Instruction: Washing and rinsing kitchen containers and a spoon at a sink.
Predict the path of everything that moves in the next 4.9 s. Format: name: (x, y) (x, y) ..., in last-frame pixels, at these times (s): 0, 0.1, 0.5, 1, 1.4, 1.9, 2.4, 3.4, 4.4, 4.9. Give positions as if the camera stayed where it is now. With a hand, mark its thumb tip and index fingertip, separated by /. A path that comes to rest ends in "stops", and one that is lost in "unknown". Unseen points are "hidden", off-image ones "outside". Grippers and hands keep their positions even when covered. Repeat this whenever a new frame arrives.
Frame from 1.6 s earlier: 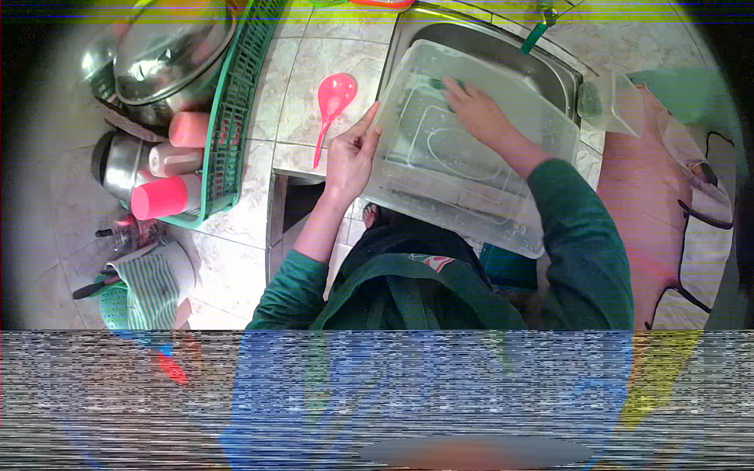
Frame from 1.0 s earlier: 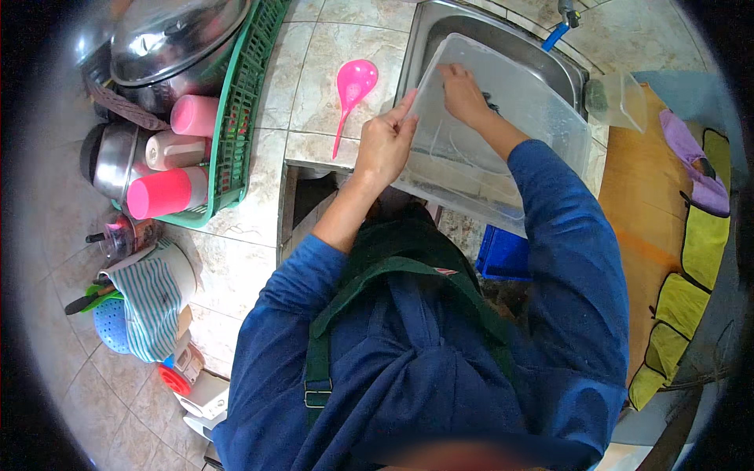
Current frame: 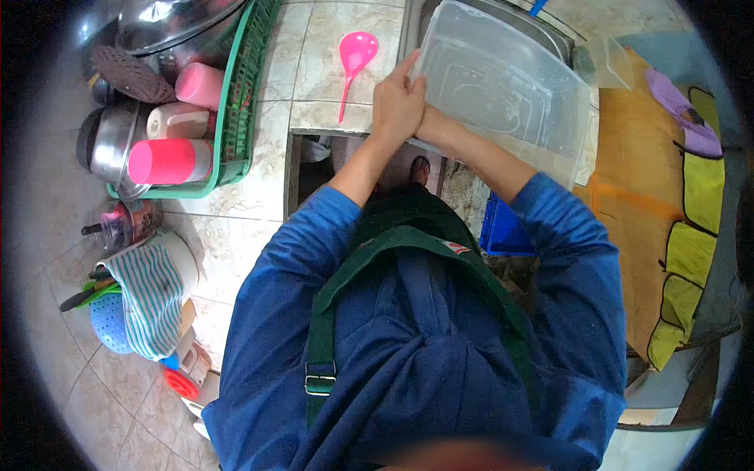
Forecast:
large clear plastic container: (497, 97) (498, 99) (492, 97) (490, 94) (488, 85) (490, 89) (495, 86) (488, 82) (513, 63) (523, 50)
dark green scouring sponge: hidden hidden hidden hidden (465, 84) (487, 103) (427, 113) (519, 63) hidden hidden
left hand: (421, 78)/(415, 53) (421, 79)/(414, 51) (432, 73)/(429, 47) (447, 62)/(445, 38) (431, 53)/(427, 32) (427, 62)/(423, 41) (431, 64)/(426, 42) (434, 55)/(427, 34) (510, 20)/(503, 15) (496, 19)/(484, 1)
right hand: (397, 102)/(387, 97) (417, 128)/(409, 116) (562, 179)/(559, 179) (532, 49)/(528, 44) (488, 91)/(465, 76) (503, 97)/(491, 91) (439, 102)/(422, 96) (531, 68)/(524, 60) (623, 15)/(619, 14) outside

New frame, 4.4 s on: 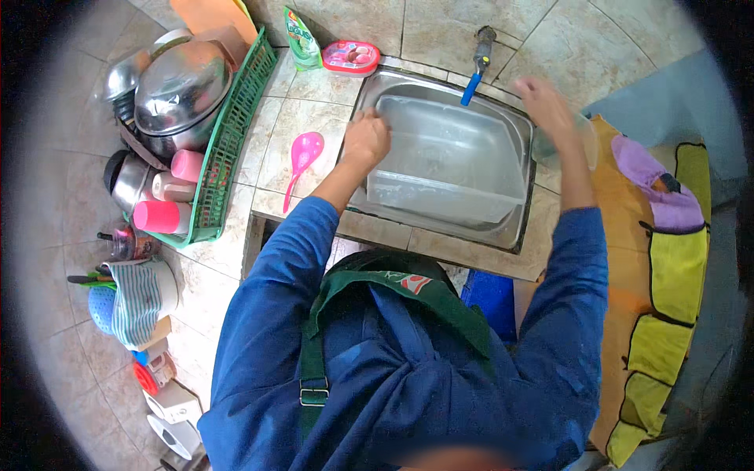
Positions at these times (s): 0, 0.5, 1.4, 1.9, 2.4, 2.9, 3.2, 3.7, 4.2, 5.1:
large clear plastic container: (445, 159) (455, 145) stops
pink plastic rice spoon: (303, 160) (303, 160) (423, 117) (459, 113) (462, 128) (422, 117) (423, 118) (425, 119) (430, 123) (437, 130)
left hand: (384, 131)/(380, 126) (355, 137)/(347, 122) (465, 101)/(474, 104) (483, 122)/(481, 119) (458, 112)/(466, 118) (451, 113)/(467, 124) (440, 128)/(445, 144) (425, 136)/(434, 146) (452, 126)/(453, 123) (448, 131)/(454, 128)
right hand: (518, 87)/(526, 85) (485, 63)/(492, 62) (466, 96)/(461, 97) (503, 144)/(503, 139) (464, 148)/(461, 145) (456, 122)/(456, 119) (468, 127)/(463, 115) (479, 128)/(471, 118) (465, 143)/(465, 133) (451, 101)/(447, 112)

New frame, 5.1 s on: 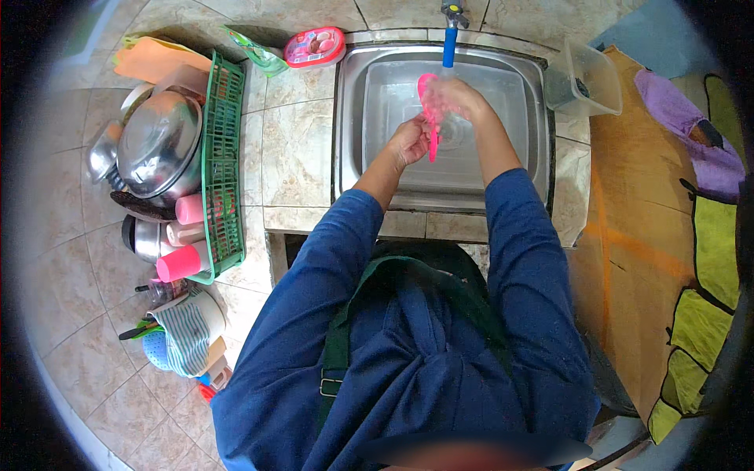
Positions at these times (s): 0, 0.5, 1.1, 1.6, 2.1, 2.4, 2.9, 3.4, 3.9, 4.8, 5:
large clear plastic container: (444, 127) (444, 127) (444, 127) (430, 141) (421, 143) (404, 140) (429, 155) (421, 165) (418, 151) (424, 139) (445, 164)
pink plastic rice spoon: (430, 106) (430, 112) (393, 130) (310, 143) (236, 149) (282, 84) (449, 104) (414, 169) (247, 155) (403, 227) (444, 267)
left hand: (429, 119)/(435, 113) (428, 120)/(433, 109) (395, 142)/(398, 145) (311, 175)/(320, 167) (248, 173)/(260, 178) (282, 109)/(288, 94) (405, 118)/(400, 108) (380, 186)/(383, 170) (252, 176)/(269, 164) (377, 228)/(383, 220) (419, 275)/(415, 262)
right hand: (420, 87)/(419, 100) (408, 69)/(407, 85) (429, 141)/(432, 136) (425, 200)/(418, 188) (426, 113)/(441, 112) (480, 105)/(480, 129) (559, 105)/(549, 93) (417, 216)/(434, 207) (378, 223)/(392, 216) (402, 258)/(413, 236) (450, 349)/(472, 335)

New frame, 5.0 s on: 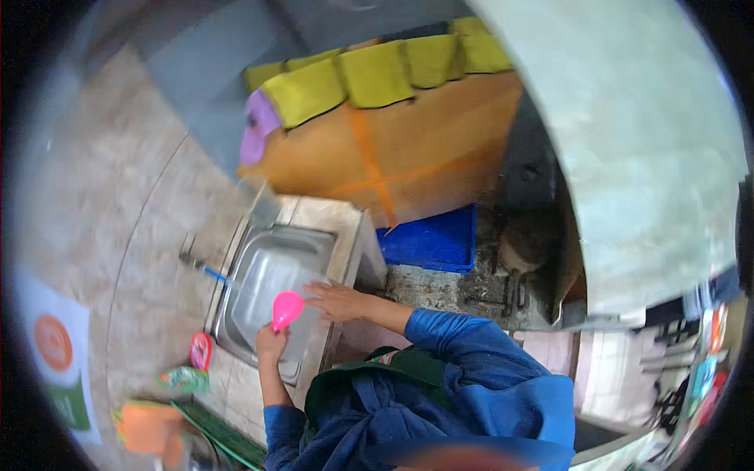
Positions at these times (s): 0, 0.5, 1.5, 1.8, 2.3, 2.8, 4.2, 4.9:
large clear plastic container: (277, 300) (277, 300) (277, 300) (277, 300) (277, 300) (271, 312) (315, 257) (287, 295)
pink plastic rice spoon: (286, 310) (328, 298) (326, 332) (298, 335) (242, 335) (182, 365) (244, 326) (230, 342)
left hand: (282, 323)/(283, 325) (335, 308)/(335, 319) (325, 348)/(312, 357) (297, 346)/(289, 347) (232, 346)/(231, 337) (190, 366)/(187, 359) (255, 323)/(261, 321) (240, 340)/(247, 335)
right hand: (327, 315)/(310, 297) (552, 321)/(549, 320) (618, 343)/(615, 340) (529, 359)/(527, 360) (251, 326)/(232, 312) (226, 314)/(234, 305) (321, 247)/(321, 250) (285, 247)/(285, 254)

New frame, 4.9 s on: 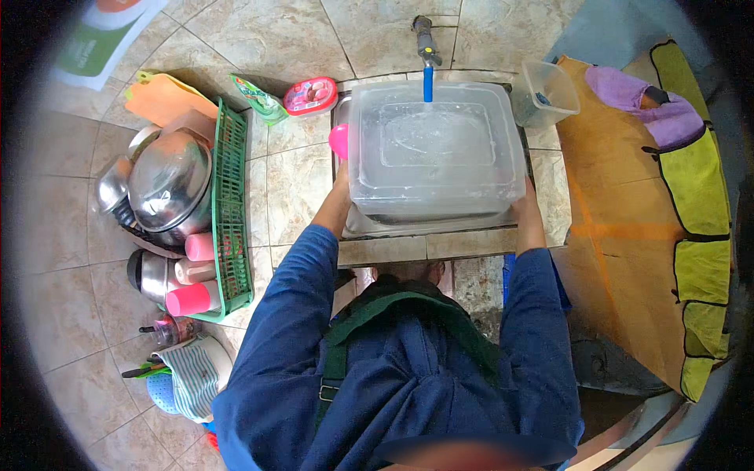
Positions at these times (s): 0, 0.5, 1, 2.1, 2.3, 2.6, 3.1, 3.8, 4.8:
large clear plastic container: (434, 153) (409, 157) (395, 162) (427, 130) (436, 132) (442, 135) (436, 152) (394, 155) (380, 158)
pink plastic rice spoon: (339, 142) (326, 156) (316, 164) (345, 117) (356, 118) (370, 124) (370, 144) (330, 136) (315, 145)
left hand: (352, 155)/(365, 159) (342, 165)/(356, 165) (334, 172)/(345, 173) (367, 140)/(374, 142) (382, 138)/(391, 145) (392, 135)/(403, 140) (381, 145)/(391, 151) (343, 149)/(357, 155) (331, 157)/(343, 159)
right hand: (513, 163)/(500, 161) (446, 156)/(455, 136) (390, 112)/(402, 94) (518, 129)/(512, 125) (515, 129)/(519, 117) (507, 136)/(517, 120) (506, 137)/(518, 126) (465, 145)/(474, 134) (442, 131)/(445, 119)

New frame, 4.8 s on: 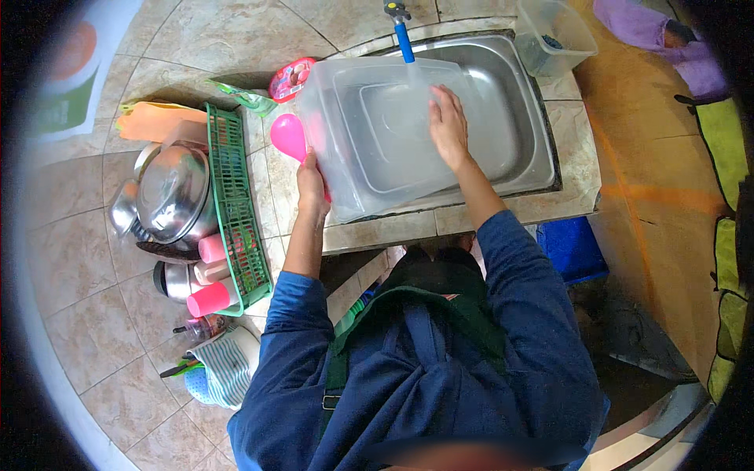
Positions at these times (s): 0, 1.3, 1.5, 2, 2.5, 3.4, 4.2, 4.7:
large clear plastic container: (383, 135) (422, 215) (443, 195) (443, 152) (435, 145) stops
pink plastic rice spoon: (291, 140) (456, 314) (486, 271) (444, 128) (408, 96) (386, 90) (388, 86) (366, 108)
left hand: (308, 149)/(325, 148) (411, 316)/(420, 295) (452, 288)/(456, 269) (426, 153)/(435, 153) (393, 147)/(386, 137) (355, 169)/(360, 151) (361, 134)/(363, 127) (373, 147)/(376, 144)
right hand: (426, 103)/(430, 87) (557, 196)/(525, 179) (535, 214)/(524, 180) (494, 147)/(496, 124) (413, 87)/(422, 94) (390, 84)/(394, 88) (396, 79)/(401, 83) (381, 110)/(386, 112)

